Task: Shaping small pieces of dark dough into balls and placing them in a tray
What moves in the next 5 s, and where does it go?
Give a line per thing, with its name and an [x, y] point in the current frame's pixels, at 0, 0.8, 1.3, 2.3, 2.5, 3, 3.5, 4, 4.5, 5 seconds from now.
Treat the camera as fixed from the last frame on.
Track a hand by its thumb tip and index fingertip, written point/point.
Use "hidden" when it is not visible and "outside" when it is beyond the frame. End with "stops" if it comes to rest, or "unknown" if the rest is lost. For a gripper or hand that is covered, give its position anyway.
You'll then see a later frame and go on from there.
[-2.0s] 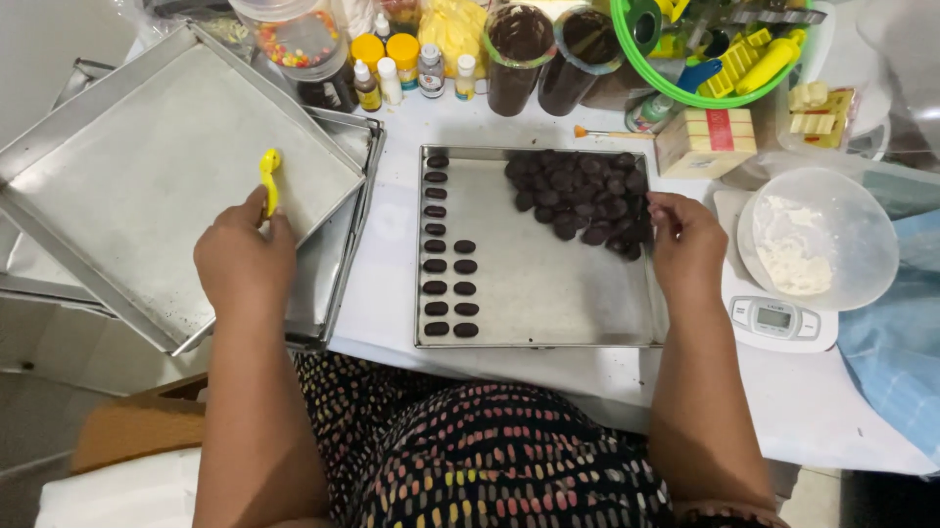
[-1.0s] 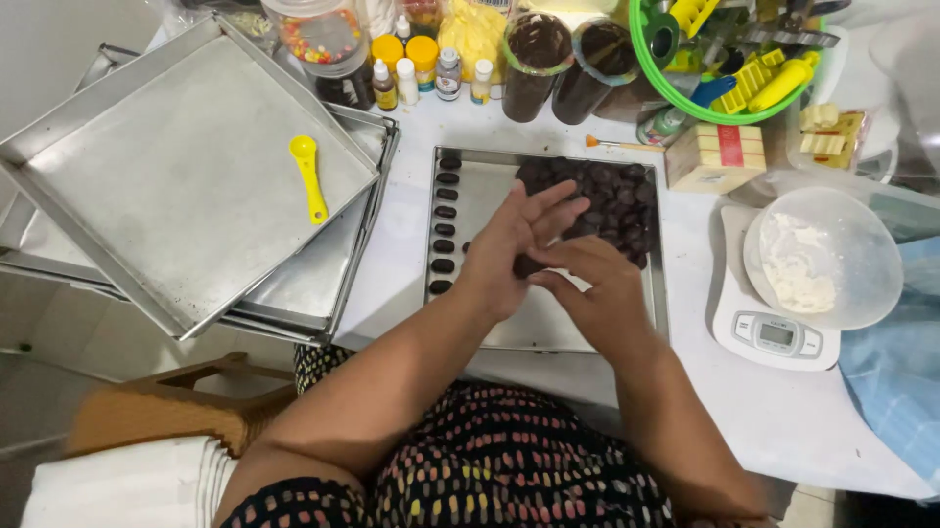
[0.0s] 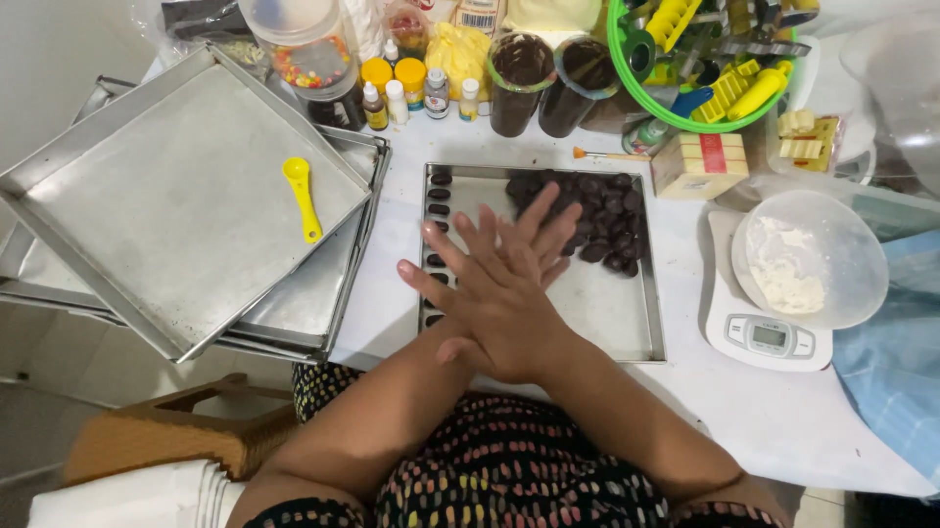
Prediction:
dark dough piece: hidden hidden hidden [499, 272] [504, 258] [496, 266] [489, 273] [482, 279] [541, 240] [558, 246]
left hand: [488, 213]/[548, 190] [459, 236]/[504, 187] [482, 207]/[545, 183] [446, 196]/[524, 173] [446, 194]/[523, 168] [479, 197]/[551, 190] [454, 277]/[473, 228] [429, 196]/[511, 164] [507, 214]/[535, 206] [553, 246]/[552, 233]
right hand: [438, 352]/[414, 256] [458, 326]/[442, 224] [462, 321]/[446, 221] [497, 290]/[491, 248] [494, 281]/[492, 249] [440, 330]/[422, 245] [476, 270]/[473, 184] [547, 249]/[524, 196] [540, 251]/[546, 224] [560, 250]/[557, 242]

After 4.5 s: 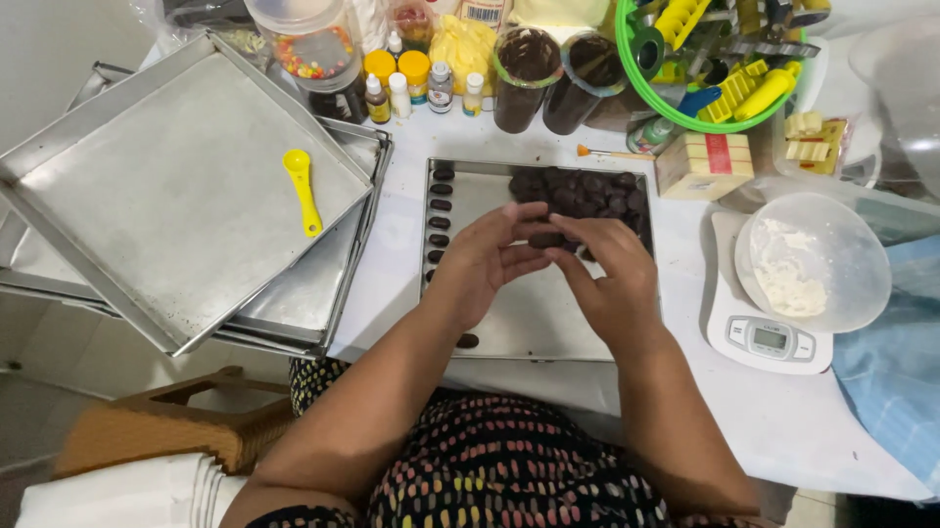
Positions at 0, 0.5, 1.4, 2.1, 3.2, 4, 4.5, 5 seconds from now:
dark dough piece: [546, 239] [564, 247] [578, 258] [573, 246] hidden hidden hidden hidden
left hand: [512, 213]/[540, 205] [558, 246]/[557, 232] [563, 249]/[572, 244] [565, 249]/[572, 234] [487, 208]/[575, 199] [464, 204]/[543, 185] [483, 201]/[569, 197] [460, 279]/[477, 218]
right hand: [545, 251]/[552, 224] [565, 250]/[563, 242] [587, 266]/[593, 245] [570, 251]/[581, 237] [474, 283]/[465, 201] [479, 301]/[474, 202] [468, 318]/[466, 218] [496, 259]/[509, 162]

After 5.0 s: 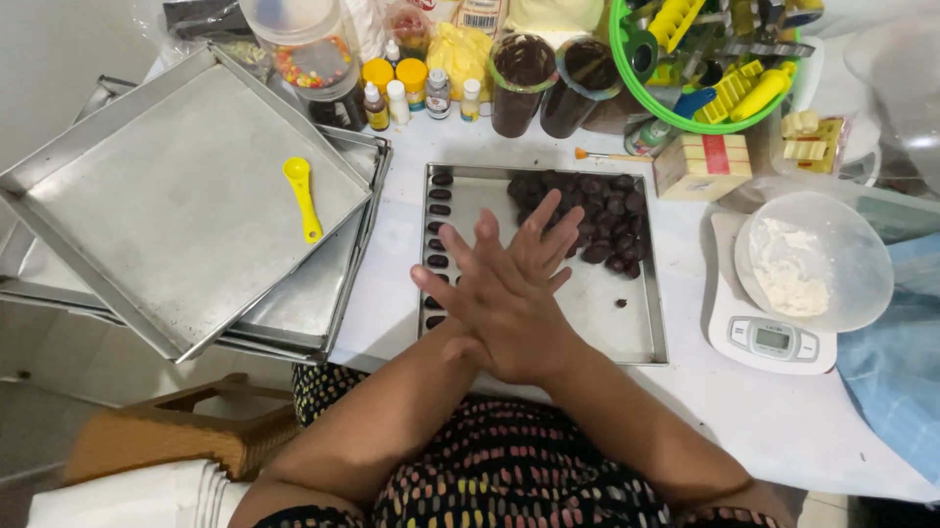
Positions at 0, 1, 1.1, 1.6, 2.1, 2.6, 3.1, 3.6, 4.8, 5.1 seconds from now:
dark dough piece: hidden [486, 283] [481, 279] [487, 223] [472, 244] stops
left hand: [463, 284]/[478, 224] [423, 196]/[503, 154] [416, 192]/[492, 149] [321, 179]/[380, 120] [325, 185]/[383, 136] [344, 183]/[403, 139] [358, 183]/[416, 143] [404, 191]/[458, 159] [518, 244]/[519, 219] [530, 249]/[533, 228]
right hand: [497, 264]/[508, 167] [482, 294]/[478, 262] [475, 293]/[472, 256] [488, 229]/[482, 207] [467, 243]/[462, 236] [473, 236]/[468, 234] [596, 198]/[586, 191] [571, 239]/[571, 229] [571, 237]/[575, 227] [565, 241]/[567, 233]

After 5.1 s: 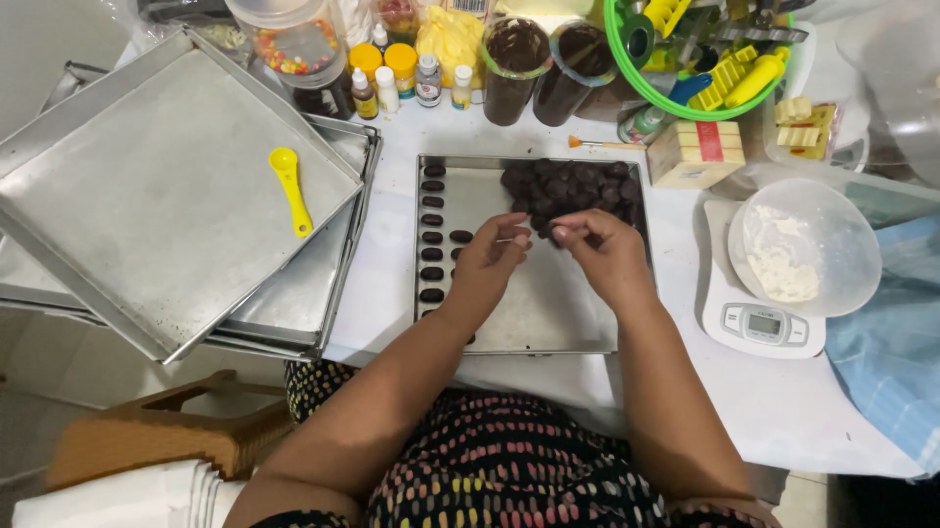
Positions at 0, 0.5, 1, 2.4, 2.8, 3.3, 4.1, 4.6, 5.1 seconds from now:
dark dough piece: [558, 233] [534, 245] [536, 254] [534, 252] [539, 256] [538, 258] [492, 276] hidden hidden
left hand: [522, 239]/[525, 218] [525, 239]/[531, 231] [534, 246]/[538, 242] [527, 243]/[540, 241] [533, 249]/[539, 243] [534, 251]/[543, 246] [477, 207]/[543, 201] [458, 199]/[537, 175] [487, 211]/[545, 186]
right hand: [556, 230]/[558, 223] [533, 257]/[536, 231] [540, 250]/[537, 244] [533, 259]/[535, 239] [538, 261]/[540, 233] [538, 265]/[543, 243] [489, 298]/[491, 247] [452, 342]/[440, 244] [451, 358]/[433, 248]

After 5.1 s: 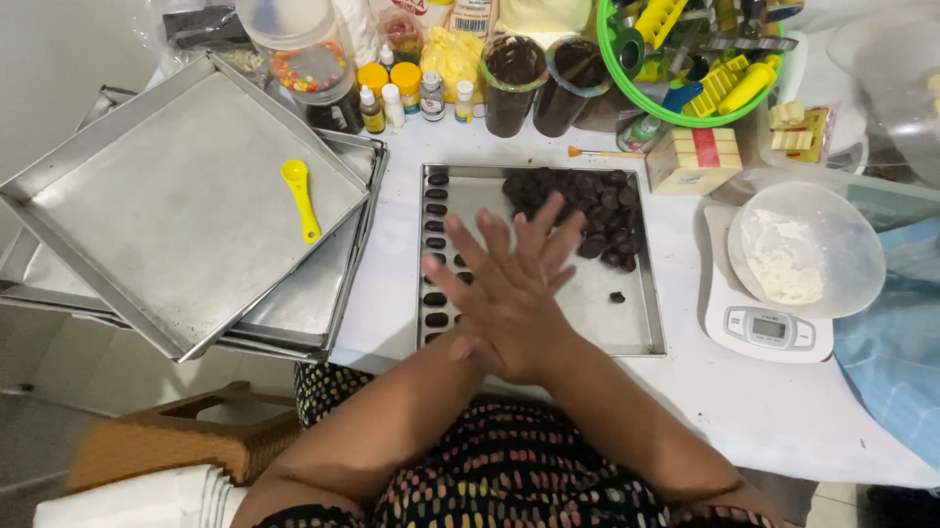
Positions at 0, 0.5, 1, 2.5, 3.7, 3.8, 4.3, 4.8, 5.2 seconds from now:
dark dough piece: hidden hidden hidden hidden hidden hidden [481, 182] [460, 226] [461, 227]
left hand: [486, 216]/[544, 192] [484, 216]/[549, 208] [480, 209]/[551, 198] [459, 229]/[486, 219] [396, 199]/[463, 159] [392, 200]/[458, 161] [366, 214]/[386, 176] [383, 215]/[397, 183] [384, 214]/[398, 183]
right hand: [449, 354]/[432, 249] [472, 312]/[463, 208] [495, 277]/[490, 175] [498, 216]/[498, 143] [465, 276]/[443, 267] [457, 278]/[438, 267] [490, 189]/[478, 166] [463, 230]/[458, 223] [474, 221]/[463, 218]

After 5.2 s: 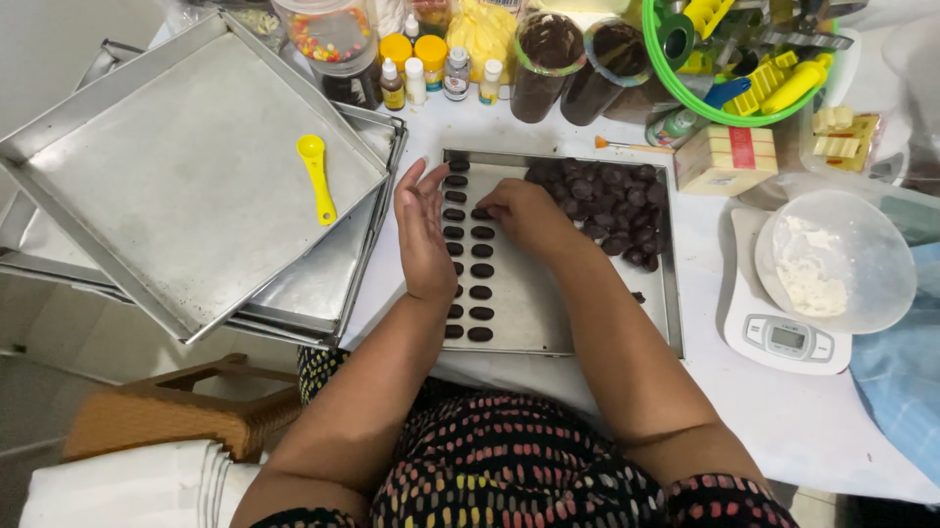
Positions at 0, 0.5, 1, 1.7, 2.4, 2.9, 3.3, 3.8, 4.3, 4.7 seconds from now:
dark dough piece: hidden hidden [547, 187] [505, 251] hidden hidden hidden hidden hidden [528, 266]
left hand: [405, 197]/[420, 163] [407, 197]/[422, 165] [407, 198]/[424, 167] [483, 183]/[539, 163] [498, 194]/[576, 180] [490, 188]/[573, 169] [484, 181]/[560, 160] [487, 176]/[564, 156] [493, 180]/[569, 163] [477, 192]/[556, 167]
right hand: [491, 206]/[480, 203] [572, 177]/[561, 169] [553, 185]/[547, 179] [525, 240]/[518, 197] [503, 291]/[485, 182] [511, 278]/[507, 167] [513, 270]/[514, 164] [484, 320]/[473, 213] [481, 323]/[465, 218] [612, 197]/[557, 127]

